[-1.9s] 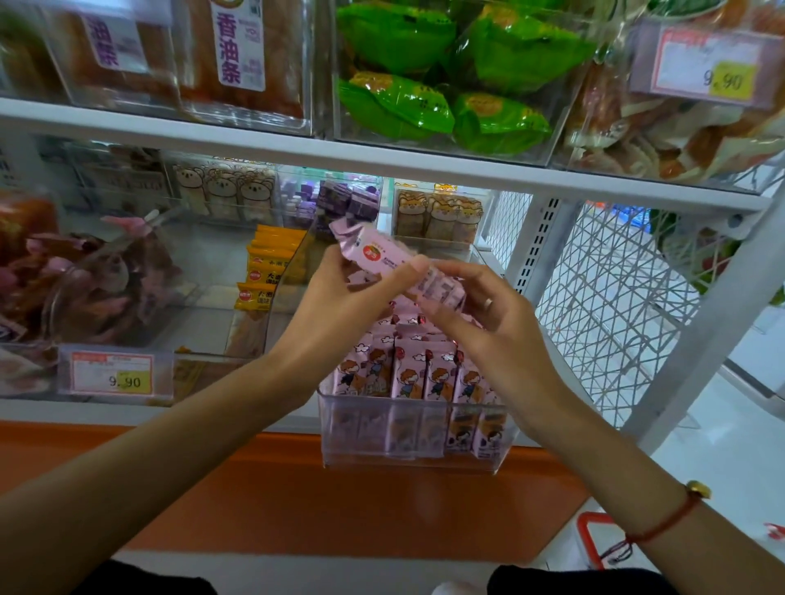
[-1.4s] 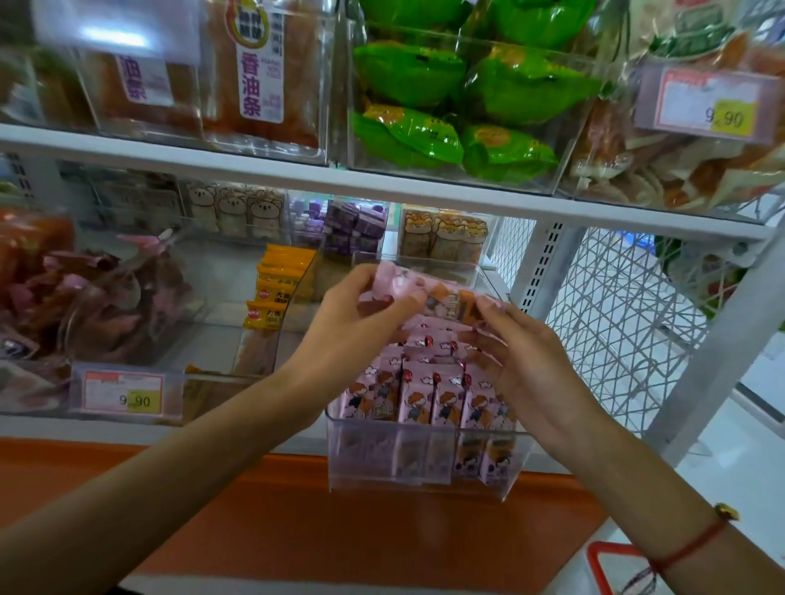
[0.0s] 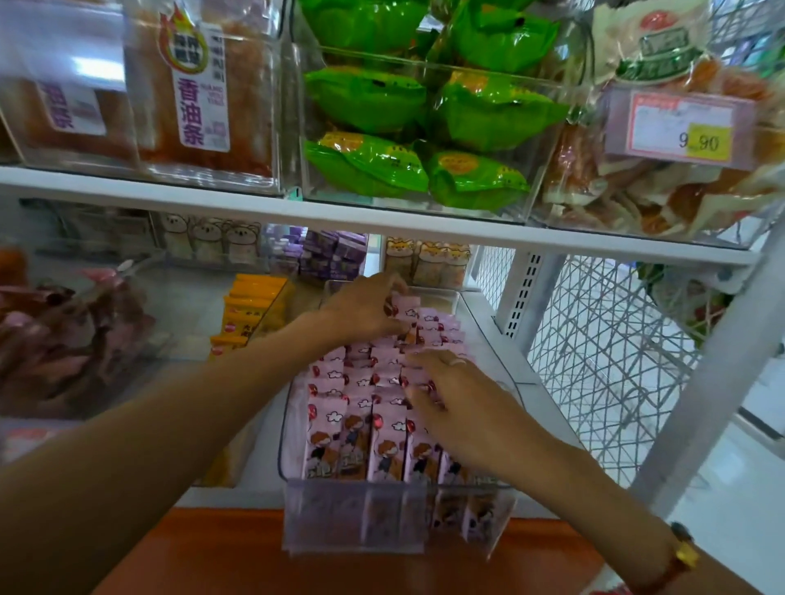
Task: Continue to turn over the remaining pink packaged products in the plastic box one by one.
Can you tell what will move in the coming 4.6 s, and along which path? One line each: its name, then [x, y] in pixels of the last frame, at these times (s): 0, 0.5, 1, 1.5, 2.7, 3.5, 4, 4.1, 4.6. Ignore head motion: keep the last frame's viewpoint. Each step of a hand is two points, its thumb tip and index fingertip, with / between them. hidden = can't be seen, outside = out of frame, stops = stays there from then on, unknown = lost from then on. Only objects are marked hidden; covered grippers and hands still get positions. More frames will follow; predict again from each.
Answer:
pink cartoon snack packet: hidden hidden [394, 311] [358, 350] [409, 356] [364, 329] [371, 332] [371, 335] [353, 299]
left hand: [412, 326]/[408, 292] [425, 331]/[420, 327] [378, 268]/[381, 267] [335, 302]/[344, 290] [408, 372]/[419, 345] [362, 340]/[382, 324] [384, 358]/[363, 323] [378, 349]/[333, 282] [335, 312]/[329, 283]
right hand: [405, 378]/[398, 340] [401, 411]/[400, 358] [394, 404]/[402, 363] [342, 369]/[356, 327] [423, 351]/[413, 325] [367, 400]/[383, 337] [368, 390]/[388, 344] [401, 372]/[389, 355] [437, 361]/[449, 318]

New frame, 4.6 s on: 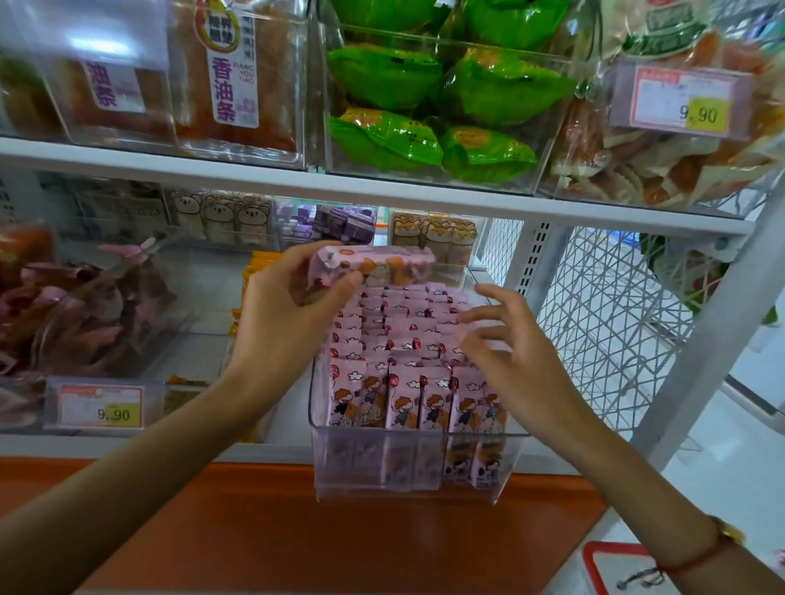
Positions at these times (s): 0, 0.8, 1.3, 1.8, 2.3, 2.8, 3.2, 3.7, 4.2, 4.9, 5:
pink cartoon snack packet: hidden hidden hidden [420, 300] [444, 295] [455, 306] [458, 299] [445, 299] [469, 307] [518, 283] [502, 287]
left hand: [358, 277]/[352, 250] [432, 310]/[427, 289] [440, 313]/[430, 310] [417, 262]/[417, 260] [417, 257]/[425, 237] [464, 332]/[441, 289] [460, 319]/[460, 297] [442, 333]/[440, 302] [470, 334]/[449, 283] [425, 328]/[422, 296] [422, 333]/[417, 330]
right hand: [451, 322]/[461, 285] [421, 391]/[402, 355] [434, 393]/[418, 354] [432, 380]/[417, 360] [431, 308]/[434, 283] [454, 295]/[449, 290] [461, 291]/[467, 271] [455, 308]/[458, 264] [453, 297]/[458, 291] [522, 283]/[562, 252] [510, 284]/[543, 257]

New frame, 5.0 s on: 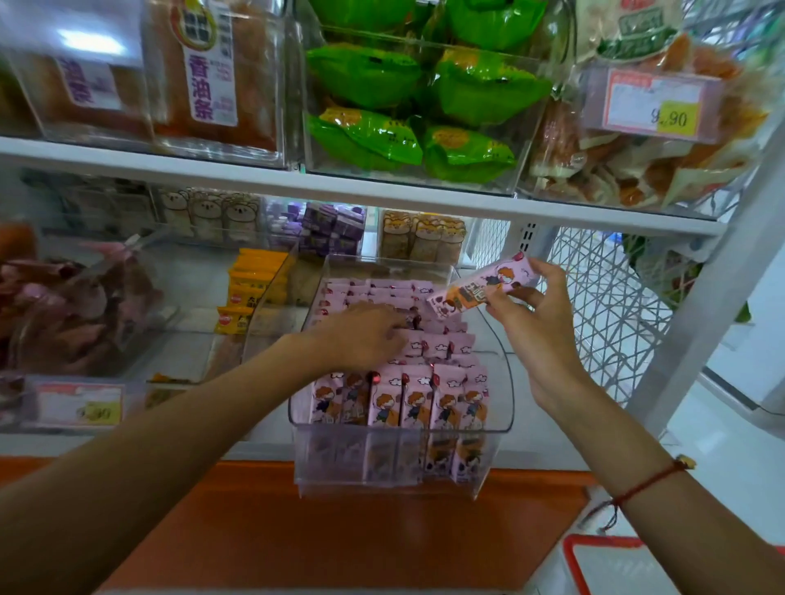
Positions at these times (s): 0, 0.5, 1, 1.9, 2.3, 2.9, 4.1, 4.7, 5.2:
pink cartoon snack packet: [483, 286] [415, 295] hidden hidden hidden hidden hidden hidden hidden
pink cartoon snack packet: hidden hidden hidden [434, 314] [421, 310] [428, 343] [378, 294] [421, 311] [365, 287]
left hand: [406, 331]/[401, 328] [402, 339]/[411, 327] [403, 352]/[417, 343] [437, 347]/[401, 271] [410, 324]/[418, 299] [442, 340]/[443, 373] [378, 282]/[357, 244] [426, 305]/[428, 270] [369, 275]/[365, 247]
right hand: [490, 283]/[524, 256] [416, 300]/[416, 268] [411, 305]/[398, 307] [476, 279]/[472, 281] [429, 291]/[416, 274] [429, 288]/[434, 307] [409, 322]/[406, 291] [435, 331]/[430, 297] [364, 397]/[407, 376]

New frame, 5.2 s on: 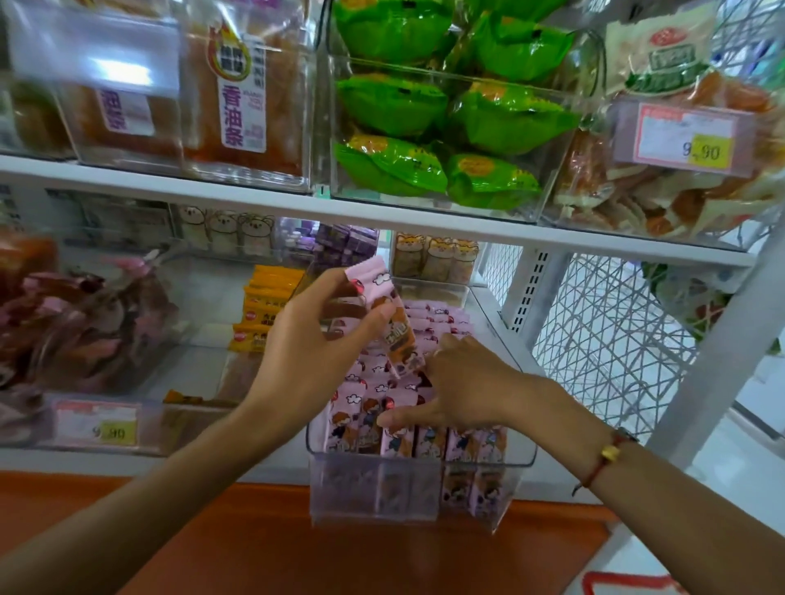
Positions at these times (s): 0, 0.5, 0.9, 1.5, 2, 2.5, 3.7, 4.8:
pink cartoon snack packet: [388, 315] [422, 310] [429, 336] hidden hidden hidden hidden hidden
pink cartoon snack packet: hidden hidden hidden hidden hidden [455, 332] [441, 365] [453, 342]
left hand: [393, 304]/[389, 275] [431, 301]/[422, 276] [441, 337]/[434, 298] [432, 341]/[442, 328] [437, 345]/[434, 347] [425, 308]/[433, 287] [435, 363]/[447, 379] [424, 355]/[427, 306]
right hand: [381, 425]/[422, 401] [406, 441]/[408, 376] [418, 432]/[412, 369] [421, 425]/[419, 373] [428, 420]/[417, 362] [441, 348]/[450, 312] [449, 342]/[449, 333] [476, 366]/[486, 327]

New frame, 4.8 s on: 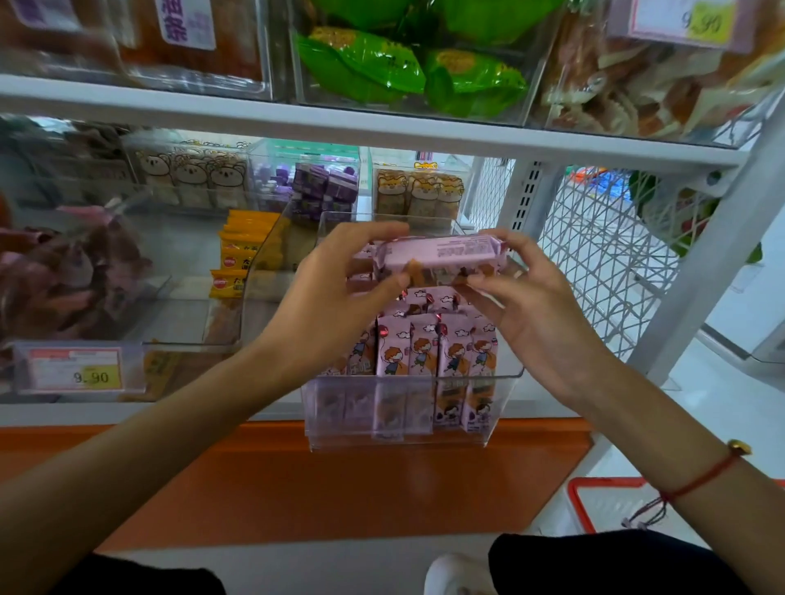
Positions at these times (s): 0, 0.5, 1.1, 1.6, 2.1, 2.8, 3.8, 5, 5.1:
pink cartoon snack packet: [439, 258] [438, 263] [399, 239] [420, 283] hidden hidden hidden hidden hidden
pink cartoon snack packet: [422, 372] [422, 372] [422, 372] [422, 372] [422, 372] [416, 273] [433, 295] [438, 272] [424, 283]
left hand: [410, 271]/[410, 221] [444, 303]/[436, 230] [405, 246]/[395, 185] [430, 302]/[427, 252] [432, 305]/[431, 296] [431, 298]/[409, 250] [434, 278]/[434, 306] [431, 287]/[438, 266] [431, 301]/[423, 260]
right hand: [464, 281]/[473, 240] [451, 271]/[466, 216] [410, 324]/[411, 296] [417, 363]/[422, 324] [421, 345]/[416, 311] [468, 240]/[451, 241] [442, 267]/[427, 281] [473, 271]/[459, 240] [460, 276]/[445, 238]

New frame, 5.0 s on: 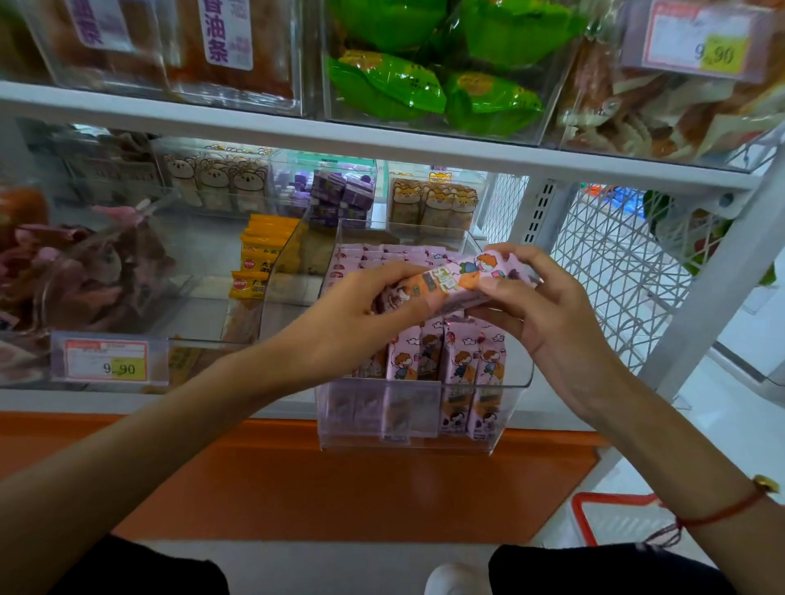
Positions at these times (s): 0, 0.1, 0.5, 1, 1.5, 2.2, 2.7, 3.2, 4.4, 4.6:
pink cartoon snack packet: [451, 283] [438, 293] [467, 322] [434, 372] [430, 380] stops
pink cartoon snack packet: hidden hidden hidden hidden hidden hidden [436, 225] [411, 238] [423, 259] [430, 287]
left hand: [444, 297]/[451, 278] [444, 311]/[438, 271] [417, 364]/[432, 302] [410, 354]/[425, 311] [422, 343]/[439, 316] [425, 239]/[437, 230] [438, 197]/[429, 202] [395, 192]/[393, 200] [430, 278]/[427, 234] [431, 273]/[445, 266]
right hand: [486, 284]/[473, 253] [472, 288]/[459, 250] [463, 303]/[476, 259] [428, 355]/[414, 322] [452, 349]/[445, 316] [506, 296]/[498, 276] [490, 304]/[500, 283] [390, 265]/[401, 221] [428, 249]/[436, 228] [436, 256]/[430, 259]

